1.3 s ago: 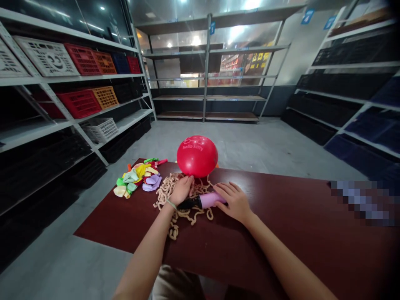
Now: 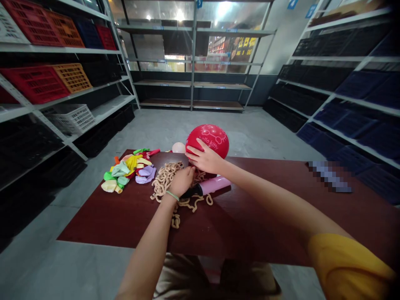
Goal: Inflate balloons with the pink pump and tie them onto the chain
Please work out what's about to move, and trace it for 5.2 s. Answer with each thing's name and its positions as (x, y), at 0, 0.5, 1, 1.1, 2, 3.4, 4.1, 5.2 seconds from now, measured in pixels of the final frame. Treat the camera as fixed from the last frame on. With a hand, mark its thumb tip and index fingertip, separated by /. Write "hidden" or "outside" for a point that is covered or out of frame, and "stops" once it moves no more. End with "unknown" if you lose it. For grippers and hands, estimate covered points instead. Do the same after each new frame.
red Hello Kitty balloon: (208, 145) (217, 143) (220, 144) (223, 145) (220, 152) (213, 153) (202, 145) (191, 145)
left hand: (194, 168)/(192, 178) (192, 163)/(191, 166) (187, 160)/(188, 159) (190, 162)/(189, 161) (194, 167)/(193, 168) (186, 163)/(187, 163) (179, 158)/(179, 159) (178, 158)/(178, 159)
right hand: (195, 164)/(189, 162) (201, 159)/(192, 159) (202, 160)/(191, 160) (204, 159)/(193, 159) (201, 203)/(197, 201) (193, 145)/(191, 146) (201, 163)/(197, 162) (204, 154)/(200, 154)

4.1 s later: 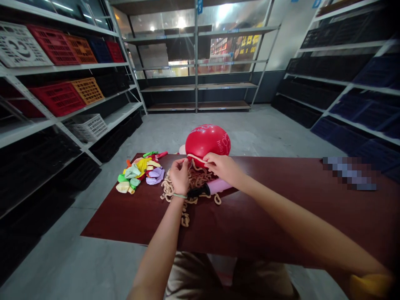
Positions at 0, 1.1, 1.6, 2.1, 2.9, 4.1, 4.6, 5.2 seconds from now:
red Hello Kitty balloon: (208, 146) (197, 146) (206, 149) (206, 150) (213, 153) (222, 156) (223, 153) (223, 145)
left hand: (186, 159)/(186, 160) (184, 159)/(185, 160) (198, 168)/(203, 160) (206, 170)/(207, 171) (208, 171)/(207, 175) (199, 165)/(203, 172) (199, 162)/(201, 172) (219, 161)/(218, 165)
right hand: (207, 163)/(203, 162) (209, 154)/(206, 154) (212, 151)/(208, 152) (208, 155)/(206, 159) (201, 163)/(200, 160) (203, 163)/(200, 166) (205, 168)/(203, 166) (233, 165)/(228, 164)

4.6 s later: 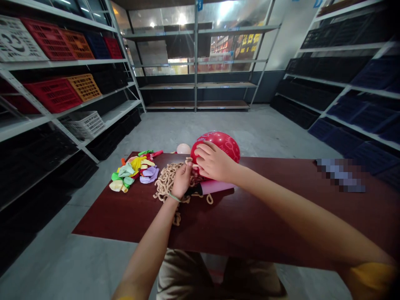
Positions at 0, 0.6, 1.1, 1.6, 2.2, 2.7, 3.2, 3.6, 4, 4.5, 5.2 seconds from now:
left hand: (192, 162)/(194, 172) (212, 161)/(212, 165) (215, 170)/(213, 171) (215, 174)/(214, 175) (213, 175)/(211, 176) (210, 172)/(209, 172) (211, 174)/(209, 175) (209, 171)/(207, 172) (207, 168)/(206, 167) (210, 171)/(210, 170) (208, 167)/(208, 169)
right hand: (198, 169)/(196, 166) (226, 165)/(222, 165) (227, 166)/(223, 167) (221, 172)/(216, 170) (219, 176)/(218, 177) (218, 173)/(216, 175) (215, 174)/(216, 176) (219, 170)/(219, 174) (222, 170)/(219, 172) (221, 172)/(217, 171) (222, 172)/(220, 173)

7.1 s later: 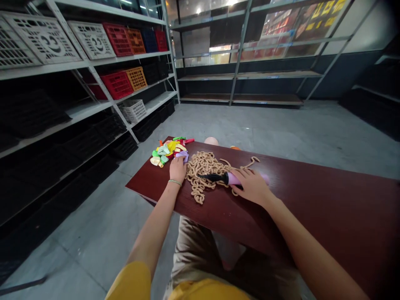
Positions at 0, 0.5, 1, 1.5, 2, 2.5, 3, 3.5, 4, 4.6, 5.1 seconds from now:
pink hand pump with black nozzle: (234, 178) (241, 169) (263, 162) (263, 165) (263, 165) (264, 165) (264, 165) (255, 169) (248, 170) (245, 169) (244, 169)
lavender balloon: (182, 156) (192, 155) (220, 155) (224, 158) (226, 151) (217, 157) (220, 154) (206, 147) (201, 144) (203, 147) (209, 148)
left hand: (186, 164)/(187, 159) (188, 151)/(190, 153) (216, 144)/(215, 148) (219, 150)/(218, 149) (219, 151)/(221, 144) (217, 153)/(217, 154) (217, 149)/(217, 156) (215, 149)/(211, 143) (216, 147)/(208, 140) (222, 150)/(211, 141) (224, 151)/(220, 145)
right hand: (233, 185)/(229, 170) (240, 175)/(239, 162) (261, 170)/(265, 155) (261, 172)/(267, 158) (262, 172)/(268, 159) (261, 171)/(268, 159) (262, 171)/(269, 159) (255, 176)/(259, 163) (249, 176)/(252, 163) (246, 176)/(249, 163) (243, 176)/(247, 163)

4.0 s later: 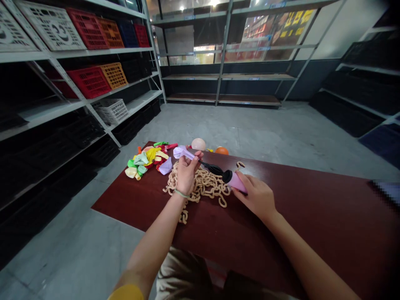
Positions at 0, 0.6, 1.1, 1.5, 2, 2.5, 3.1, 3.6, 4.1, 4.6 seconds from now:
pink hand pump with black nozzle: (233, 180) (229, 179) (228, 179) (227, 177) (229, 176) (232, 177) (241, 176) (226, 176) (233, 175) (230, 174)
lavender balloon: (181, 152) (184, 155) (190, 156) (190, 158) (159, 105) (195, 132) (220, 108) (169, 99) (205, 117) (178, 108)
left hand: (197, 156)/(189, 148) (204, 160)/(193, 149) (206, 161)/(202, 152) (201, 153)/(208, 157) (177, 116)/(182, 127) (213, 144)/(216, 154) (231, 133)/(230, 145) (188, 121)/(190, 129) (222, 135)/(221, 146) (203, 123)/(204, 133)

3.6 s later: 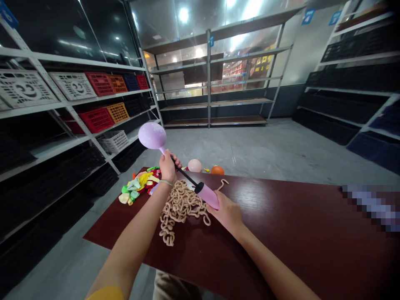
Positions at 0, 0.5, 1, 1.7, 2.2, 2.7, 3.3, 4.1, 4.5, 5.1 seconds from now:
pink hand pump with black nozzle: (206, 193) (212, 192) (209, 191) (213, 190) (212, 191) (215, 191) (208, 192) (206, 194) (212, 190) (208, 193)
lavender balloon: (152, 136) (182, 146) (159, 142) (149, 160) (161, 156) (163, 149) (135, 144) (138, 150) (175, 146) (145, 152)
left hand: (169, 150)/(171, 156) (197, 159)/(198, 167) (180, 151)/(182, 159) (170, 163)/(172, 169) (182, 165)/(185, 172) (182, 164)/(185, 170) (163, 153)/(165, 159) (162, 155)/(164, 162) (193, 163)/(196, 171) (167, 157)/(169, 163)
right hand: (211, 203)/(213, 194) (215, 202)/(218, 192) (212, 202)/(215, 193) (224, 197)/(221, 186) (222, 198)/(220, 188) (220, 198)/(222, 189) (217, 199)/(218, 190) (215, 201)/(216, 191) (218, 198)/(220, 188) (217, 200)/(217, 190)

